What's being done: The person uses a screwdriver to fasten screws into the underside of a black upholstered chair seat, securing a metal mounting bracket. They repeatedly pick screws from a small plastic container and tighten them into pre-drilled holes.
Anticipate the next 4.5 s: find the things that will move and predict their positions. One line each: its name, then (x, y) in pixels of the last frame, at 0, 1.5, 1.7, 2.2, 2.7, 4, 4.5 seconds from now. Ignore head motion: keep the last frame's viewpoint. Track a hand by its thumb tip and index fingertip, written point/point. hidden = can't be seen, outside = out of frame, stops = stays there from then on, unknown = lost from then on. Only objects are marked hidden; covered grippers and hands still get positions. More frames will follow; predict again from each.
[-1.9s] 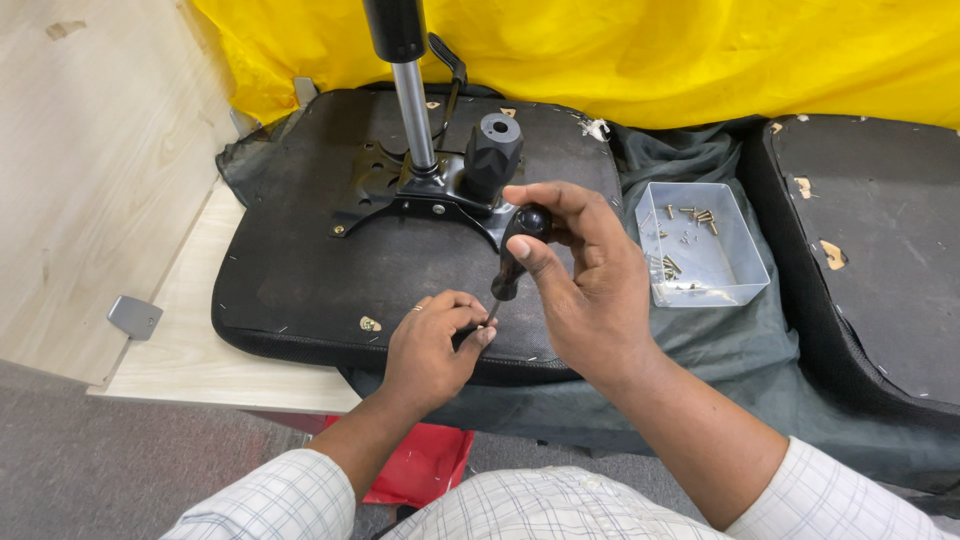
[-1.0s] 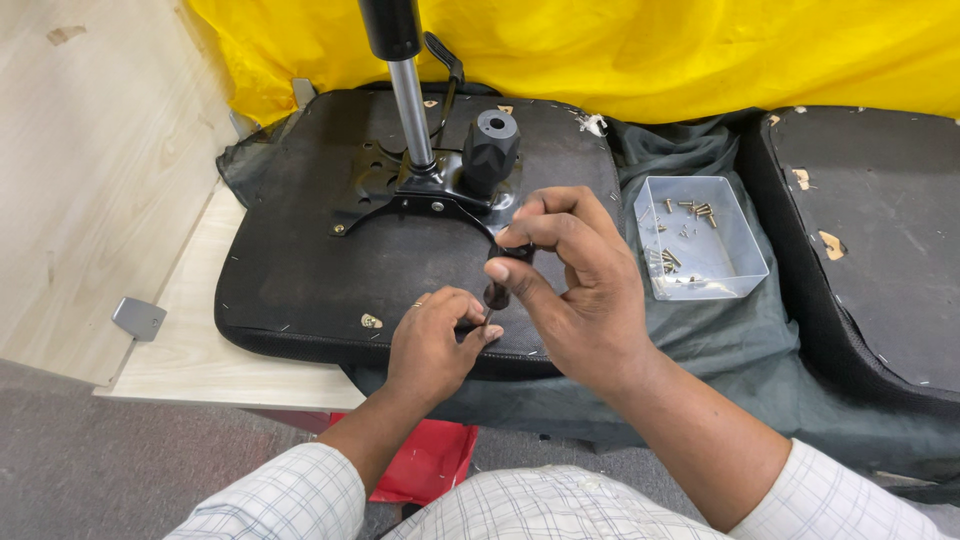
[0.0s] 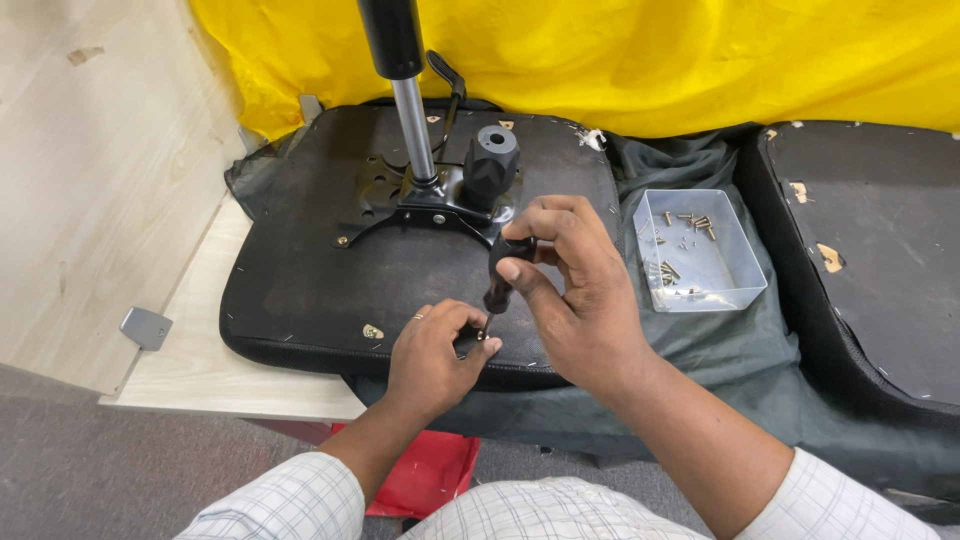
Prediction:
right hand: (506, 266)/(511, 229) (491, 267)/(498, 233) (502, 263)/(495, 225) (500, 257)/(501, 225) (492, 265)/(522, 234) (502, 265)/(515, 232) (494, 251)/(516, 220)

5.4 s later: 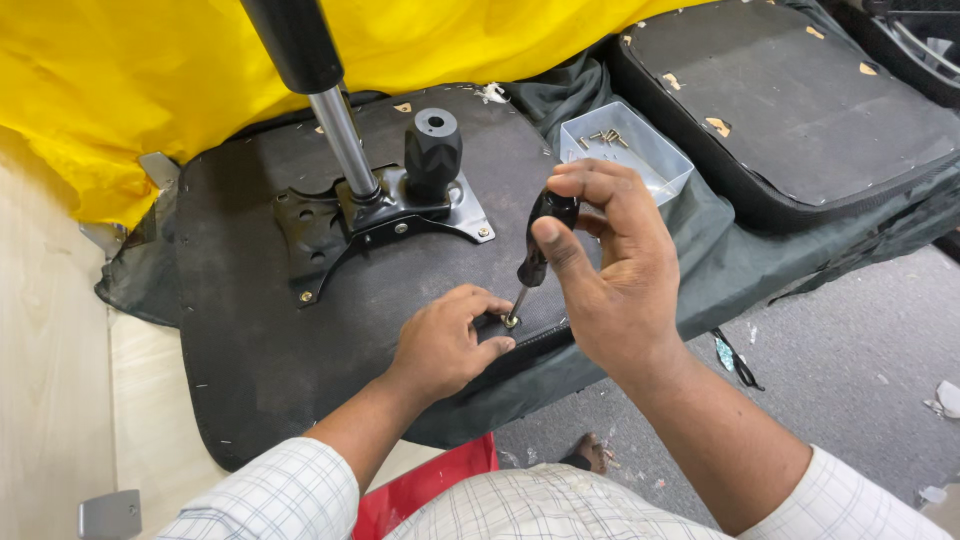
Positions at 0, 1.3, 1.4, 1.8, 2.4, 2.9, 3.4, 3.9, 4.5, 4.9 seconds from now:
left hand: (511, 348)/(508, 313) (517, 368)/(503, 293) (516, 367)/(503, 293) (516, 352)/(503, 295) (514, 338)/(507, 303) (512, 337)/(508, 299) (524, 303)/(533, 290) (535, 307)/(518, 298) (524, 306)/(514, 303) (525, 310)/(515, 306)
right hand: (544, 225)/(558, 190) (565, 217)/(571, 178) (550, 221)/(566, 178) (534, 215)/(545, 173) (548, 198)/(555, 161) (547, 207)/(544, 169) (549, 217)/(546, 176) (561, 211)/(549, 175) (551, 218)/(553, 171) (538, 222)/(541, 172)

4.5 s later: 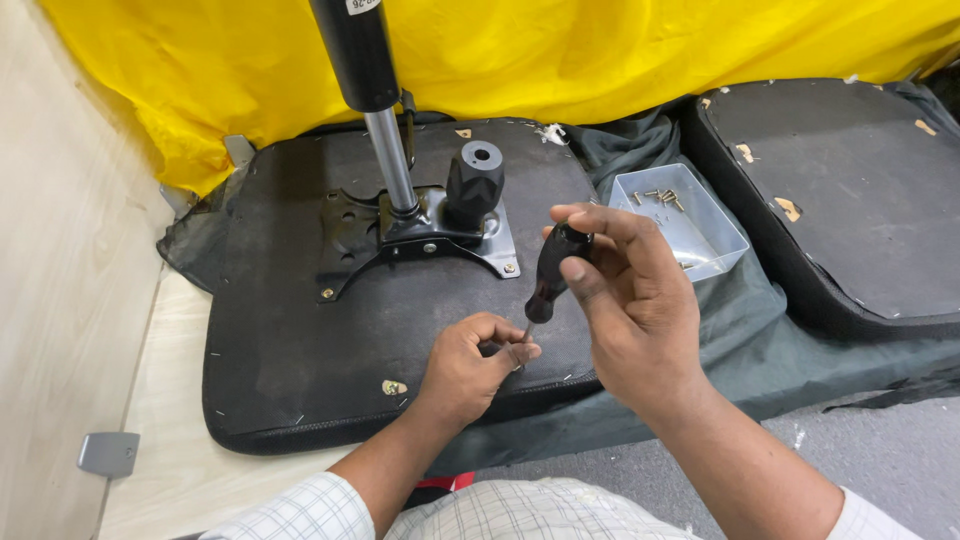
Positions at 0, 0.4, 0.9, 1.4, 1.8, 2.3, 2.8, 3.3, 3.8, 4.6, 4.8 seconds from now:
black-handled screwdriver: (546, 294) (539, 293) (532, 301) (537, 303) (539, 295) (538, 298) (539, 293) (543, 296) (540, 299) (561, 300) (609, 271)
left hand: (536, 350)/(528, 345) (536, 355)/(529, 348) (533, 356)/(528, 353) (537, 360)/(530, 358) (535, 357)/(528, 353) (530, 360)/(527, 350) (531, 357)/(526, 348) (527, 358)/(524, 354) (532, 365)/(524, 358) (535, 376)/(531, 362) (526, 357)/(525, 345)
right hand: (566, 272)/(575, 227) (550, 274)/(561, 226) (537, 279)/(550, 230) (542, 278)/(564, 223) (565, 267)/(569, 224) (572, 266)/(568, 225) (566, 267)/(574, 227) (560, 266)/(573, 219) (558, 274)/(572, 227) (577, 263)/(604, 226) (658, 221)/(690, 196)

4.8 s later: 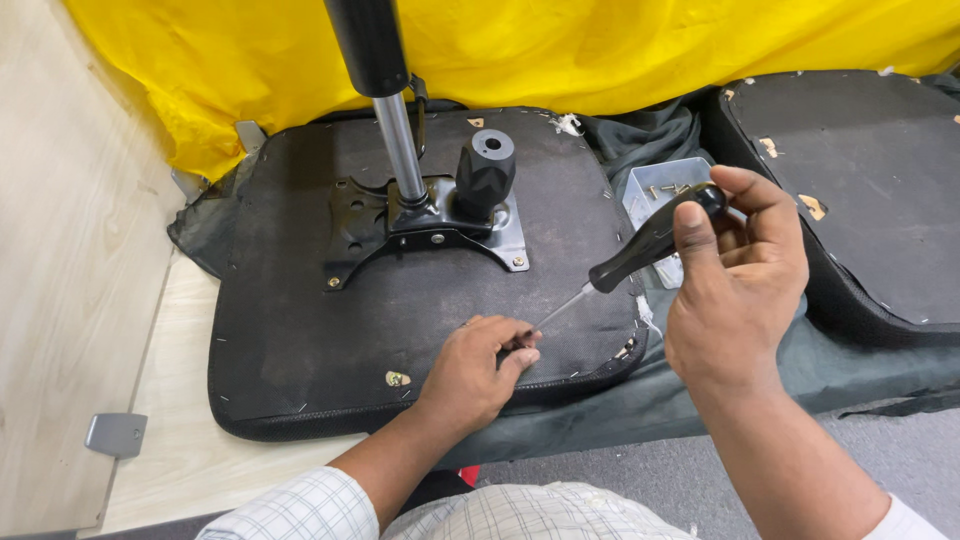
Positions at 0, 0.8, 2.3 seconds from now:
black-handled screwdriver: (622, 264) (527, 313) (537, 326)
left hand: (534, 352)/(533, 339) (487, 295)/(484, 291) (575, 301)/(578, 295)
right hand: (676, 212)/(710, 186) (569, 317)/(585, 318) (702, 243)/(712, 242)

